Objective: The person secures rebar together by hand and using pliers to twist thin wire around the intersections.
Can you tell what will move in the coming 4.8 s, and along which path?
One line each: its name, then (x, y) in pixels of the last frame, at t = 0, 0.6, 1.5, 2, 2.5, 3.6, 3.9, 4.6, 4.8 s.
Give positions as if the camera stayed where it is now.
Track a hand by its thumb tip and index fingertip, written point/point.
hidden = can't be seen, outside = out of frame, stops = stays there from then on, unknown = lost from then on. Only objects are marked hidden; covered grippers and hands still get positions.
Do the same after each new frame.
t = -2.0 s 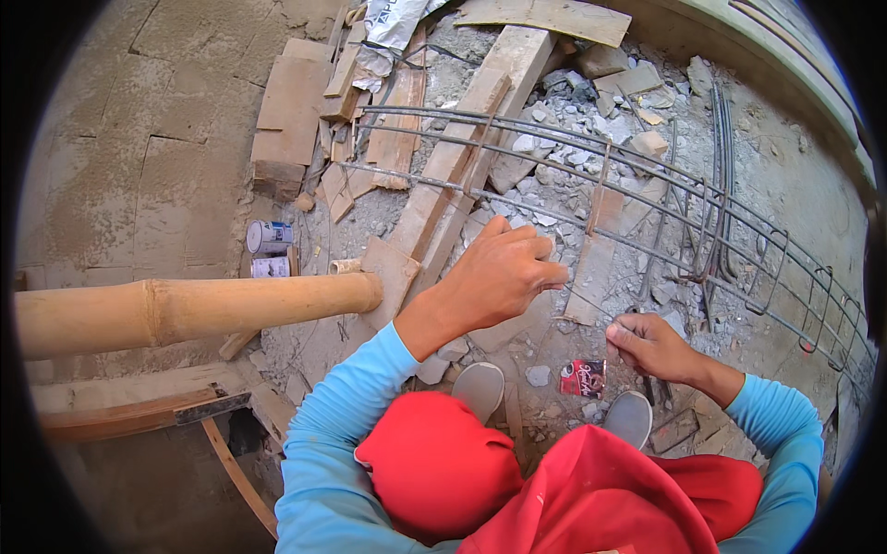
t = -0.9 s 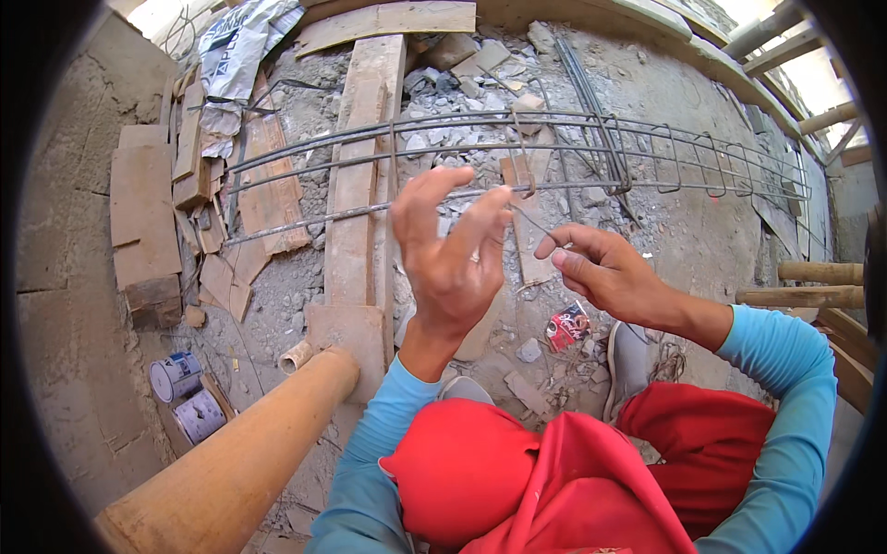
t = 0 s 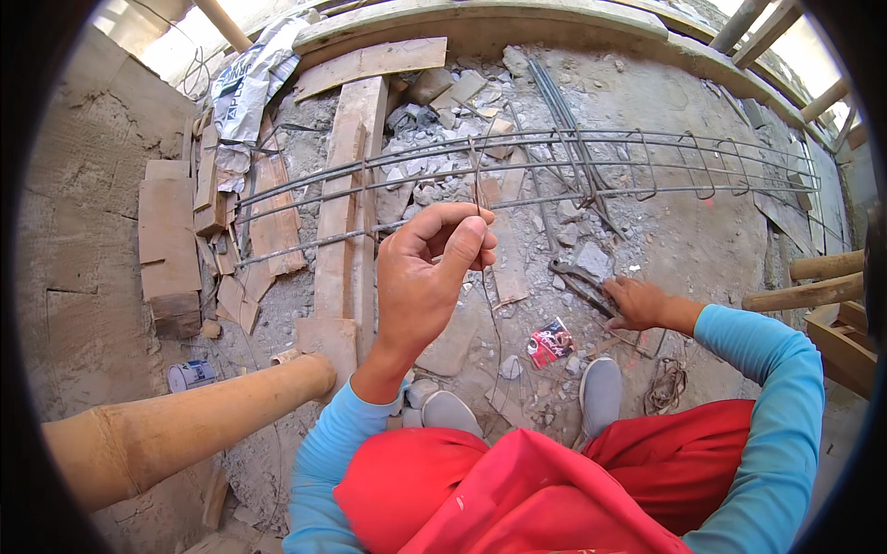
thin tie wire: (484, 270) (547, 248) (544, 300) (532, 308) (538, 317) (543, 333) (529, 307) (529, 310) (518, 298)
dark metal pincer pliers: (582, 285) (585, 274) (602, 294) (590, 303) (589, 312) (592, 330) (583, 306) (582, 306) (569, 294)
left hand: (473, 221)/(486, 219) (544, 245)/(551, 244) (536, 303)/(538, 312) (521, 311)/(522, 312) (527, 324)/(526, 331) (536, 335)/(528, 340) (526, 315)/(516, 318) (522, 315)/(515, 318) (513, 307)/(506, 310)
right hand: (610, 327)/(609, 292) (611, 304)/(603, 285) (658, 304)/(660, 298) (636, 306)/(649, 299) (620, 314)/(631, 305) (627, 356)/(642, 349) (615, 315)/(604, 305) (614, 312)/(600, 299) (608, 301)/(604, 284)

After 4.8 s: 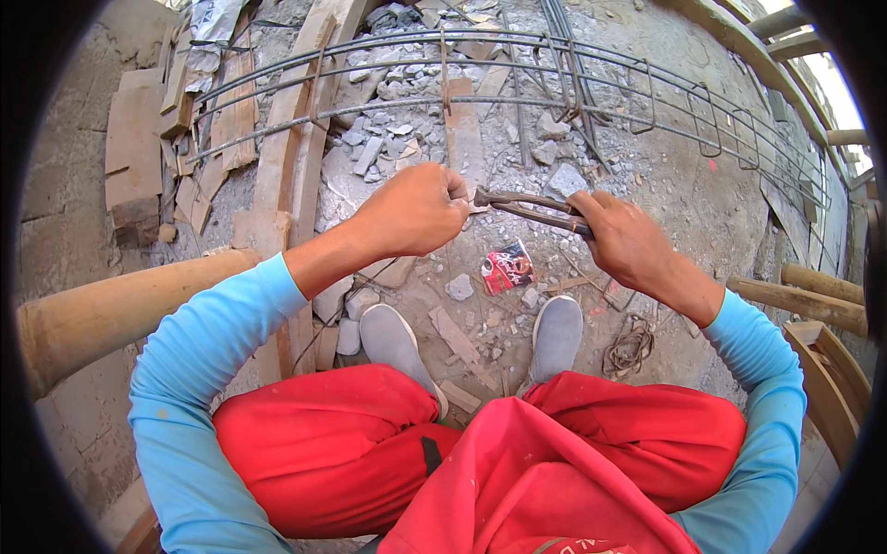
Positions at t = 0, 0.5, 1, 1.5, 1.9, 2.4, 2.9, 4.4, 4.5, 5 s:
thin tie wire: (470, 204) (486, 228) (487, 173) (485, 182) (486, 174) (482, 172) hidden (409, 179) (400, 176) (348, 117)
dark metal pincer pliers: (532, 209) (548, 237) (549, 210) (550, 209) (544, 201) (542, 198) (534, 228) hidden (567, 231) (567, 231)
left hand: (462, 212)/(455, 216) (475, 229)/(468, 233) (475, 172)/(485, 179) (473, 183)/(469, 177) (477, 177)/(468, 175) (473, 176)/(463, 175) (464, 217)/(457, 213) (304, 111)/(307, 104) (299, 114)/(303, 104) (296, 88)/(315, 95)
right hand: (580, 231)/(579, 210) (577, 271)/(579, 254) (576, 269)/(580, 271) (599, 269)/(575, 219) (599, 247)/(558, 225) (598, 238)/(541, 188) (585, 240)/(542, 206) (427, 195)/(413, 171) (417, 195)/(406, 171) (370, 134)/(362, 118)

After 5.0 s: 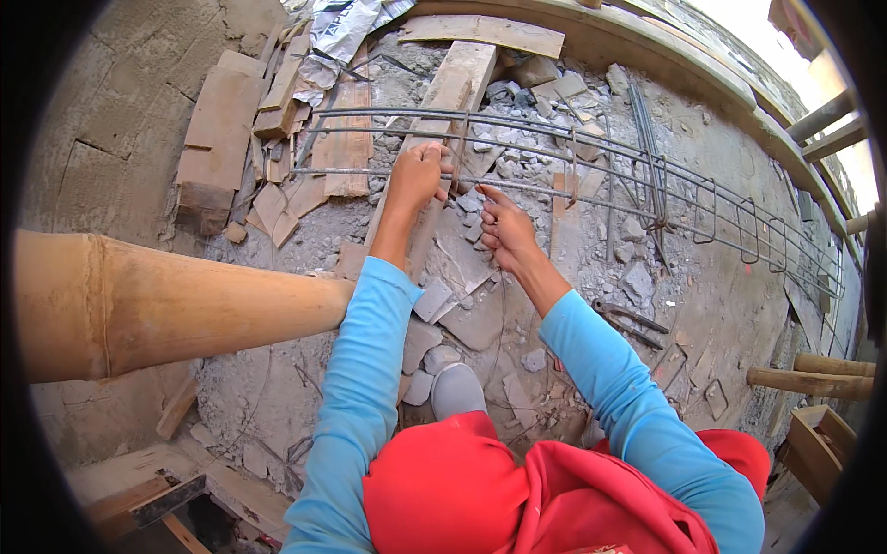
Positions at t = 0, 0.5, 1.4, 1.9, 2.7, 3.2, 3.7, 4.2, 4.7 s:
thin tie wire: (471, 184) (470, 184) (458, 185) (453, 193) (451, 185) (452, 182) (448, 183) (452, 180) (456, 183)
left hand: (436, 142)/(445, 153) (444, 174)/(431, 174) (436, 184)/(440, 169) (431, 180)/(445, 165) (434, 188)/(432, 170) (438, 174)/(438, 153) (440, 169)/(429, 159) (453, 159)/(437, 148) (446, 173)/(436, 177)
right hand: (486, 205)/(477, 187) (483, 199)/(476, 186) (481, 192)/(474, 172) (477, 193)/(469, 176) (489, 190)/(473, 169) (489, 194)/(474, 174) (476, 172)/(469, 169) (468, 169)/(462, 172) (466, 184)/(462, 177)

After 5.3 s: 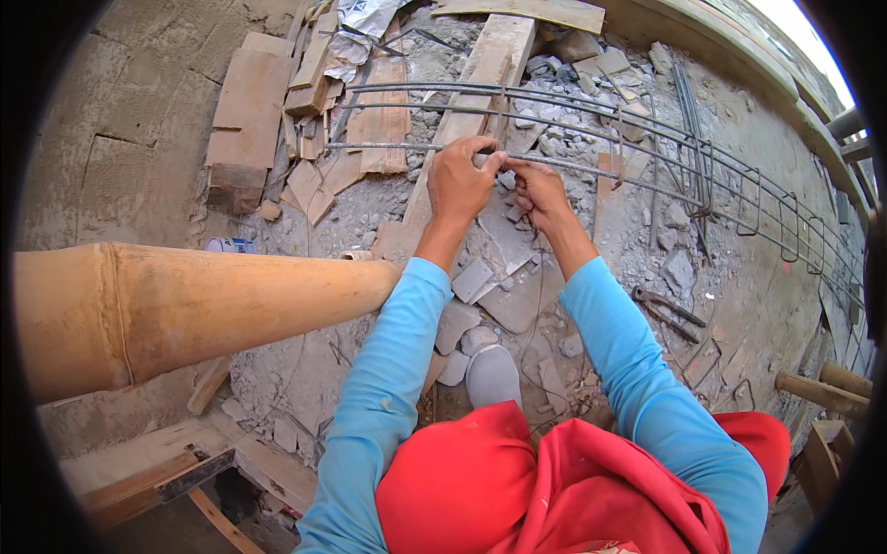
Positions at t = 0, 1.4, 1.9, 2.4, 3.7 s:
thin tie wire: (502, 161) (507, 162) (506, 162) (516, 164) (519, 164)
left hand: (501, 152)/(491, 142) (500, 153)/(494, 152) (495, 157)/(499, 148) (502, 159)/(505, 148) (514, 160)/(508, 151)
right hand: (508, 162)/(503, 161) (512, 159)/(512, 163) (512, 167)/(508, 169) (523, 172)/(517, 179) (526, 159)/(509, 184)

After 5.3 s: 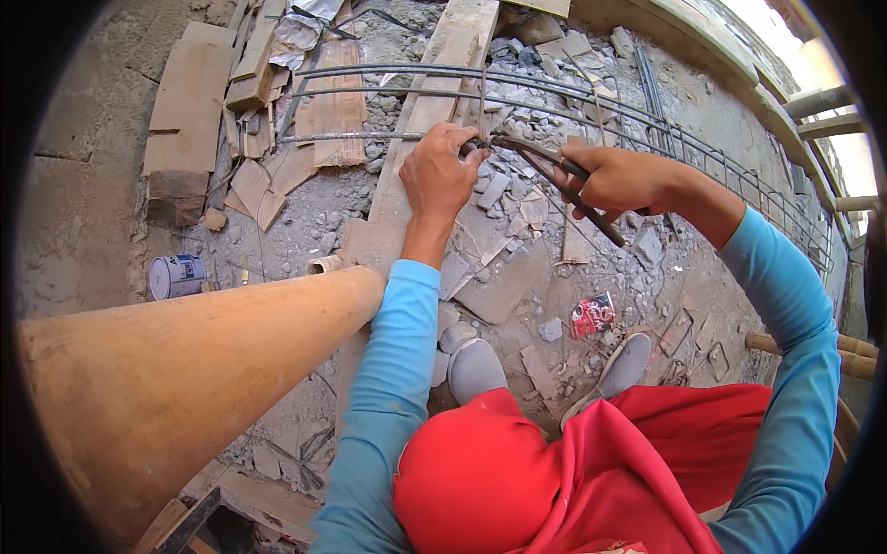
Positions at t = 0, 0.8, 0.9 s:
right hand: (585, 196)/(568, 187) (567, 209)/(565, 178) (566, 224)/(564, 179)

